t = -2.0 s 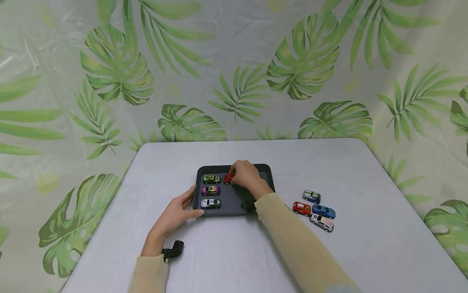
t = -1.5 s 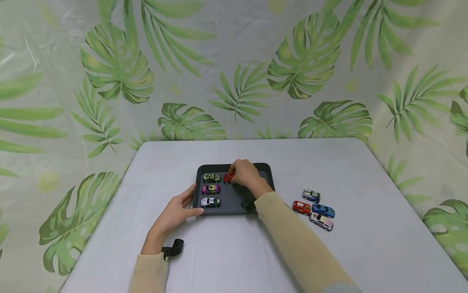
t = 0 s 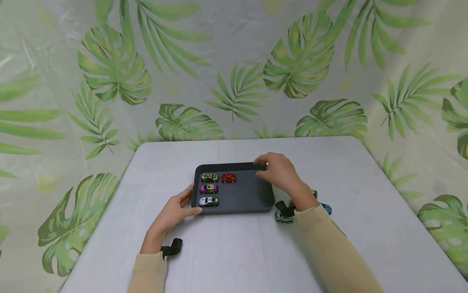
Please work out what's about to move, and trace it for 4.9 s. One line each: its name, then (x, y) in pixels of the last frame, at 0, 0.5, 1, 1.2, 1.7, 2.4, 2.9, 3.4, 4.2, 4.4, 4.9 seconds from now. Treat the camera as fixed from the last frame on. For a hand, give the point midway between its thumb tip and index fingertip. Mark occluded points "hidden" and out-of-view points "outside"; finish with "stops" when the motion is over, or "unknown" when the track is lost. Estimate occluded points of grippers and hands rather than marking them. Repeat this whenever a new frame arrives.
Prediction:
mint green toy car: (284, 217) (284, 217) (284, 217) (284, 217) (284, 217) (284, 216) (283, 216) (284, 216) (282, 208) (283, 207) (280, 201)
right hand: (258, 169) (272, 178) (282, 190) (285, 195) (287, 207) (287, 216) (287, 216) (286, 216) (286, 209) (286, 208) (283, 202)

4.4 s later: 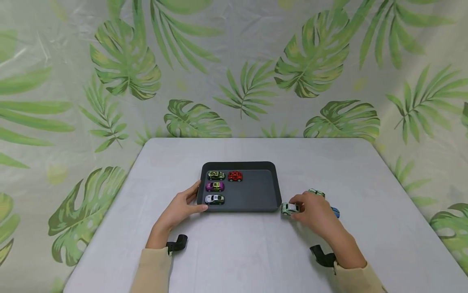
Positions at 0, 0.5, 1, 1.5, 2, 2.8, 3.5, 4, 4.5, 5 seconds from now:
mint green toy car: (290, 208) (287, 202) (274, 195) (257, 190) (244, 184) (234, 185) stops
right hand: (293, 210) (291, 203) (276, 195) (259, 190) (246, 185) (238, 185) (238, 185) (238, 185) (248, 181) (261, 181)

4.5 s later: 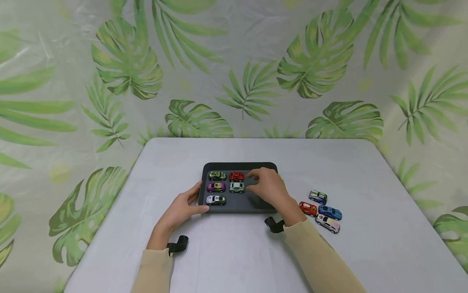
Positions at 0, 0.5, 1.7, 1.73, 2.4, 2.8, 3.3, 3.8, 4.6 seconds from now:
right hand: (250, 182) (263, 182) (299, 191) (299, 191) (307, 201) (307, 207) (306, 208) (306, 208) (303, 204)

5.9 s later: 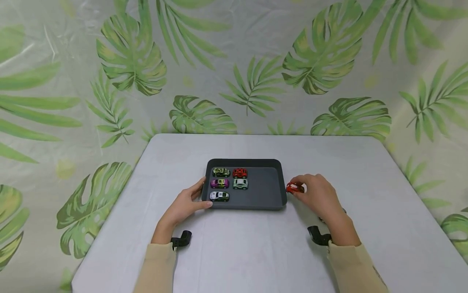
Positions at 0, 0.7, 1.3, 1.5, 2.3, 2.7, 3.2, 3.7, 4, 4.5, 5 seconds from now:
orange-red and white toy car: (295, 188) (279, 192) (259, 193) (254, 192) (243, 194) stops
right hand: (295, 189) (278, 191) (259, 192) (254, 192) (244, 194) (240, 196) (242, 195) (252, 188) (262, 186) (283, 185) (303, 185)

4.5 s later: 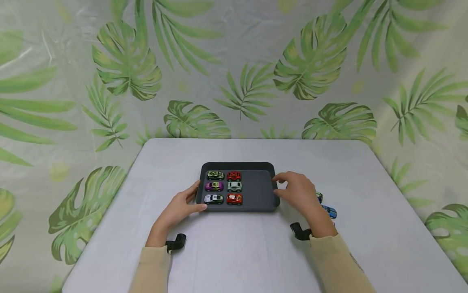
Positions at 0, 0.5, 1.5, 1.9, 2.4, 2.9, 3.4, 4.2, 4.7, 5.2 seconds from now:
white, green and blue striped toy car: hidden hidden (313, 194) (313, 194) (314, 194) (314, 194) (311, 192) (308, 189) (300, 185) (290, 178)
right hand: (276, 186) (295, 186) (311, 192) (311, 194) (311, 194) (311, 194) (309, 192) (306, 190) (298, 185) (288, 179)

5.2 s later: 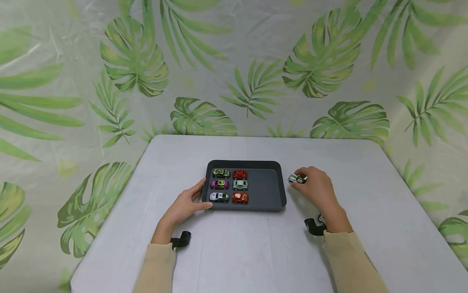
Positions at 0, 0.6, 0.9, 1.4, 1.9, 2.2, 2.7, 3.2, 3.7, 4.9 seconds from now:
white, green and blue striped toy car: (297, 178) (281, 174) (275, 170) (263, 164) (256, 166) (256, 171) (256, 176) stops
right hand: (295, 180) (280, 174) (273, 170) (261, 165) (255, 168) (256, 171) (258, 175) (259, 174) (261, 172) (292, 173)

